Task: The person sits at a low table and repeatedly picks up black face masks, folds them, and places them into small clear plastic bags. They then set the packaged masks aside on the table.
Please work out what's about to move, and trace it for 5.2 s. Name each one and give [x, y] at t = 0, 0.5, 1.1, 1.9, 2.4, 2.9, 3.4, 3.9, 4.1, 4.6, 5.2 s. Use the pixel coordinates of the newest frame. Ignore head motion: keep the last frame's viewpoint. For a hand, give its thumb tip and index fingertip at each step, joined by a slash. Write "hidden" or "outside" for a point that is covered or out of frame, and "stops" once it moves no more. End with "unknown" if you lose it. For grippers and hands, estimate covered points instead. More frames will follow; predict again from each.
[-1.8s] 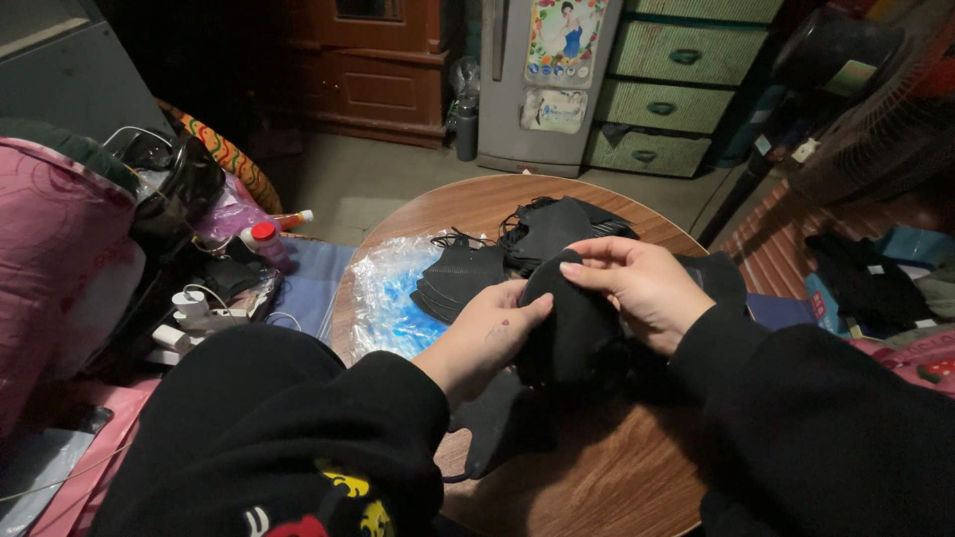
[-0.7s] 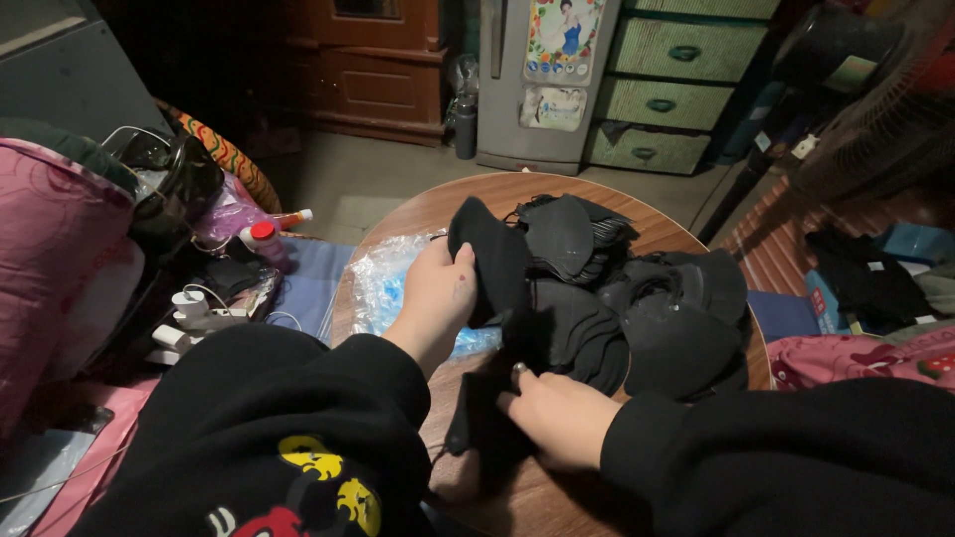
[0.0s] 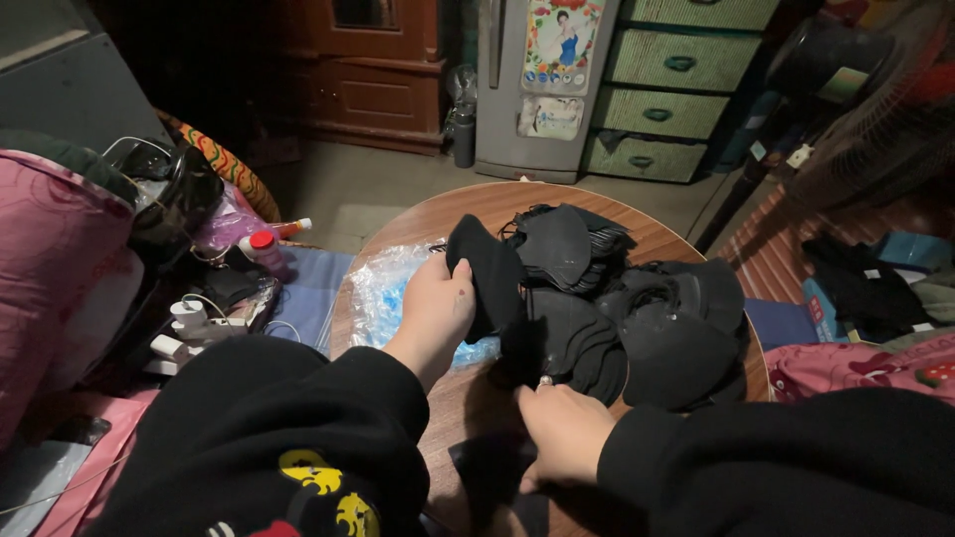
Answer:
stack of black face masks: [486, 276] [491, 284] [541, 308] [557, 309] [556, 307] [559, 308] [527, 287] [471, 272] [472, 276] [481, 283] [479, 281]
black face mask: [500, 470] [512, 358] [557, 305] [563, 309] [562, 307] [565, 308] [530, 288] hidden hidden hidden hidden
black face mask: hidden hidden hidden hidden hidden hidden hidden [554, 329] [556, 322] [558, 319] [596, 263]
left hand: [458, 261]/[477, 272] [476, 269]/[476, 272] [535, 264]/[546, 269] [544, 279]/[547, 276] [546, 282]/[547, 278] [545, 286]/[548, 283] [487, 260]/[486, 260] [433, 254]/[430, 258] [438, 259]/[434, 264] [444, 263]/[441, 271] [451, 268]/[447, 276]
right hand: [527, 496]/[533, 424] [529, 357]/[521, 326] [553, 282]/[566, 259] [553, 280]/[563, 254] [555, 271]/[562, 255] [559, 270]/[564, 260] [566, 274]/[565, 296] [549, 375]/[562, 310] [552, 345]/[576, 303] [563, 359]/[586, 322] [605, 234]/[617, 235]

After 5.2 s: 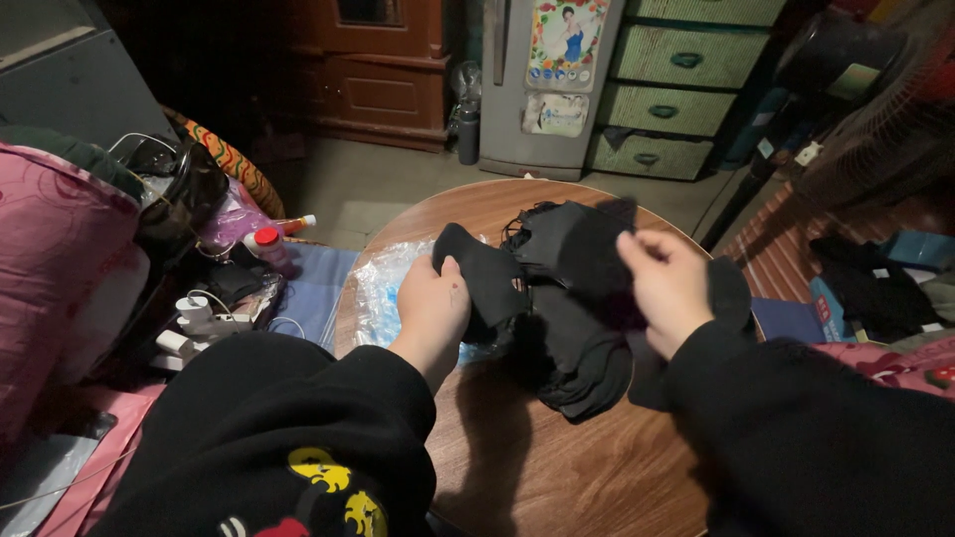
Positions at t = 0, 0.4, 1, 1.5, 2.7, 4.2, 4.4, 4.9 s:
stack of black face masks: [482, 279] [510, 292] [541, 298] [549, 299] [498, 275] [501, 284] stops
black face mask: [600, 261] [545, 277] [550, 294] [555, 298] hidden hidden hidden hidden
black face mask: hidden hidden hidden hidden [571, 336] [565, 287] [598, 256] [560, 287]
left hand: [454, 266]/[450, 274] [507, 253]/[512, 256] [505, 233]/[537, 257] [530, 261]/[535, 265] [469, 254]/[471, 255] [473, 264]/[474, 265] [470, 263]/[470, 265] [496, 260]/[500, 261]
right hand: [609, 232]/[621, 233] [566, 243]/[572, 236] [554, 271]/[561, 257] [555, 275]/[559, 259] [576, 289]/[593, 282] [576, 269]/[588, 266] [628, 214]/[631, 216] [571, 232]/[571, 232]

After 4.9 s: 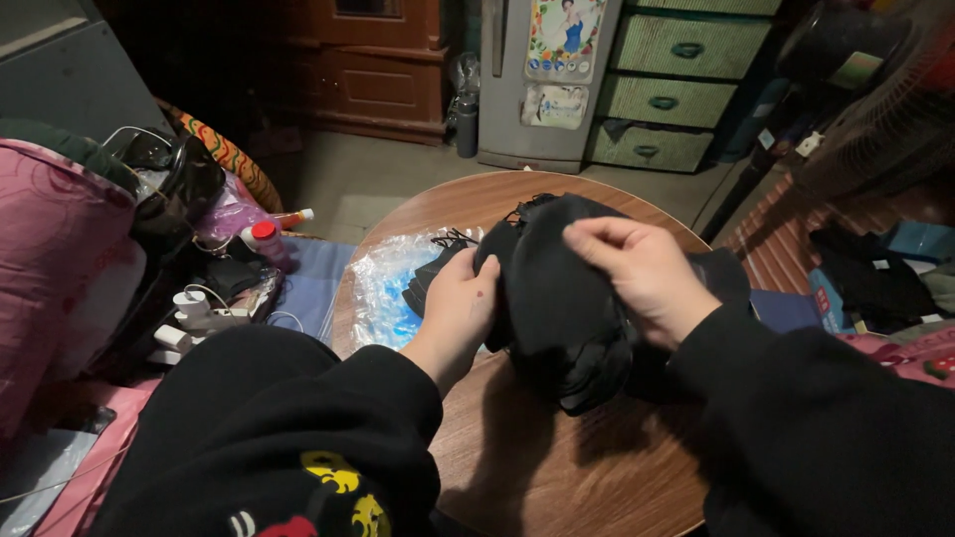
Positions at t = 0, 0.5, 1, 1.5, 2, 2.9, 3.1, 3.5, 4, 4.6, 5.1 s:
stack of black face masks: [504, 276] [542, 293] [554, 298] [550, 298] [534, 295] [549, 284] [550, 280] [503, 253] [503, 256] [498, 255] [475, 251]
black face mask: [558, 280] [556, 289] [562, 298] [555, 298] [538, 295] [554, 284] [554, 279] hidden hidden hidden hidden
black face mask: hidden hidden hidden hidden hidden hidden hidden [569, 330] [572, 315] [566, 300] [595, 221]
left hand: [494, 253]/[498, 255] [499, 242]/[523, 253] [537, 259]/[532, 259] [532, 259]/[528, 256] [520, 259]/[506, 268] [531, 235]/[534, 253] [532, 245]/[535, 257] [482, 244]/[489, 258] [478, 242]/[485, 259] [473, 242]/[479, 258] [456, 240]/[465, 254]
right hand: [569, 225]/[570, 225] [548, 251]/[560, 244] [549, 253]/[556, 250] [549, 249]/[561, 245] [541, 270]/[534, 250] [553, 244]/[554, 221] [558, 241]/[561, 220] [578, 274]/[589, 265] [572, 336]/[604, 285] [571, 328]/[594, 290] [617, 197]/[620, 192]

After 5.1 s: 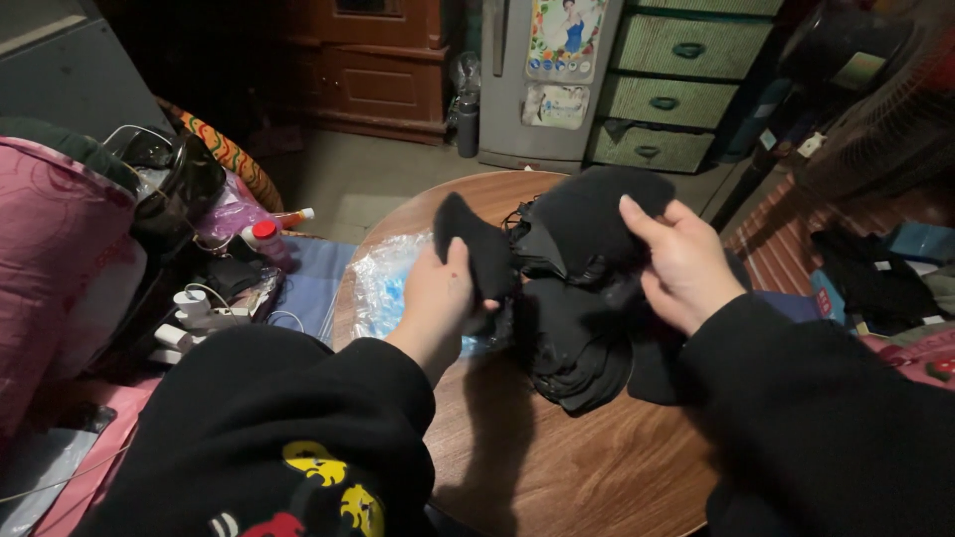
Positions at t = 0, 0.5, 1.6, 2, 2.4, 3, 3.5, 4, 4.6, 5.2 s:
stack of black face masks: [476, 251] [519, 271] [556, 280] [556, 280] [556, 281] [552, 279] [552, 280] [538, 256] [482, 252] [493, 258]
black face mask: [597, 221] [564, 273] [565, 273] [565, 276] [562, 276] [557, 277] [555, 279] [541, 256] hidden hidden
left hand: [457, 240]/[466, 253] [540, 230]/[550, 252] [513, 236]/[544, 252] [516, 234]/[546, 249] [511, 233]/[546, 253] [506, 229]/[547, 243] [516, 229]/[547, 244] [493, 226]/[510, 243] [447, 234]/[459, 249] [457, 239]/[470, 260]
right hand: [619, 197]/[622, 192] [565, 245]/[578, 222] [566, 229]/[578, 218] [562, 228]/[574, 219] [562, 231]/[571, 222] [561, 229]/[565, 221] [562, 234]/[565, 220] [591, 213]/[598, 220] [576, 339]/[605, 301] [575, 343]/[597, 300]

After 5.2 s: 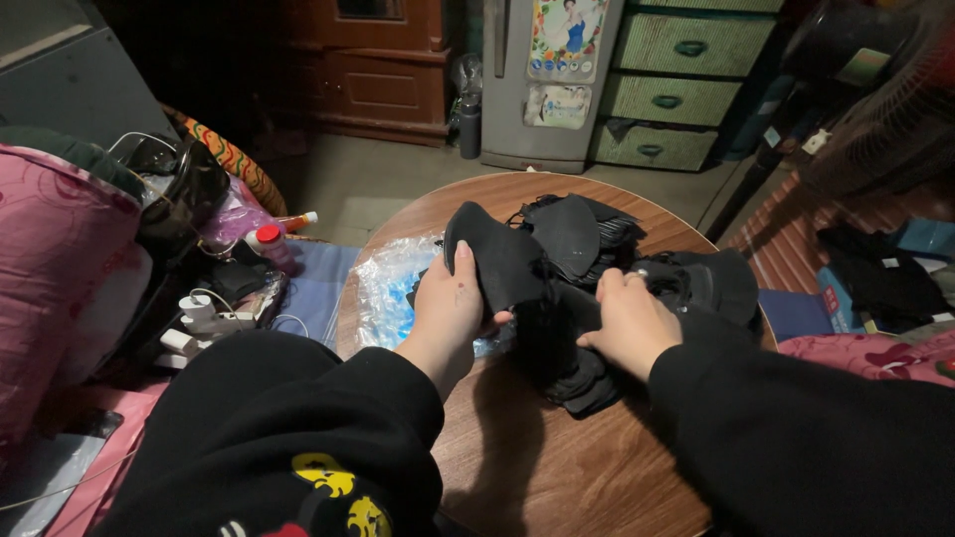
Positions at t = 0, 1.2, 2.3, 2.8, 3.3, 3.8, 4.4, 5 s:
stack of black face masks: [495, 260] [473, 261] [503, 268] [554, 288] [570, 293] stops
black face mask: [575, 313] [574, 290] [593, 268] [581, 285] [578, 293] [576, 292] stops
left hand: [459, 242]/[472, 262] [445, 237]/[460, 263] [475, 241]/[489, 262] [536, 240]/[548, 258] [527, 234]/[563, 262] [565, 254]/[568, 268] [565, 262]/[566, 271] [569, 265]/[564, 273]
right hand: [579, 344]/[601, 301] [600, 265]/[606, 240] [599, 221]/[591, 190] [569, 249]/[585, 234] stops

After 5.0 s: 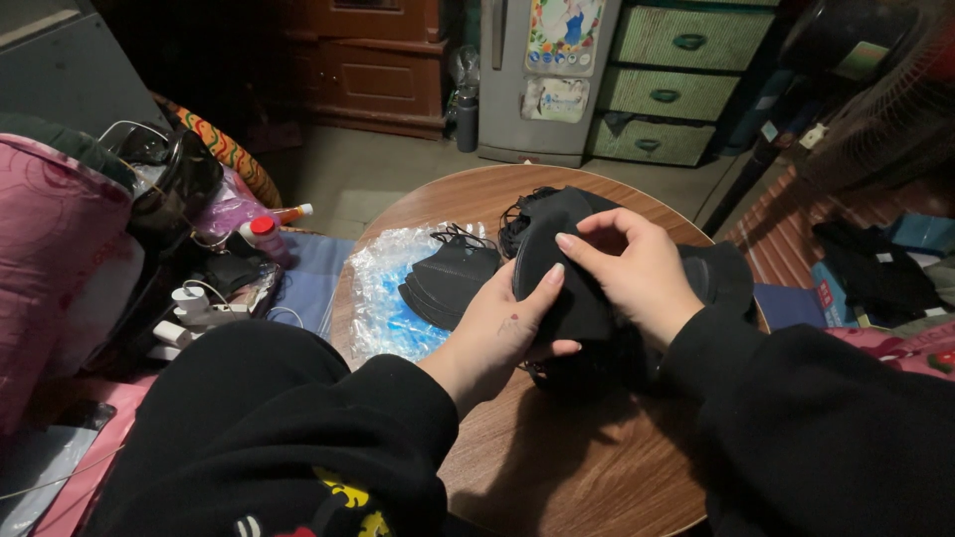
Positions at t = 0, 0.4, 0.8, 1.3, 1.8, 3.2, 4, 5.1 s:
stack of black face masks: [563, 283] [559, 283] [556, 284] [550, 280] [543, 272] [479, 241] stops
black face mask: [567, 283] [564, 283] [561, 284] [555, 280] [548, 272] hidden hidden hidden
black face mask: hidden hidden hidden hidden hidden [564, 322] [564, 322] [566, 355]
left hand: [566, 260]/[561, 268] [560, 258]/[558, 266] [562, 260]/[556, 265] [562, 260]/[551, 272] [545, 256]/[537, 276] [465, 226]/[469, 256] [467, 233]/[468, 259] [469, 233]/[469, 261]
right hand: [562, 243]/[580, 230] [558, 244]/[572, 229] [558, 244]/[570, 230] [558, 246]/[567, 230] [558, 247]/[558, 228] [564, 339]/[591, 298] [574, 330]/[606, 297] [556, 349]/[581, 330]

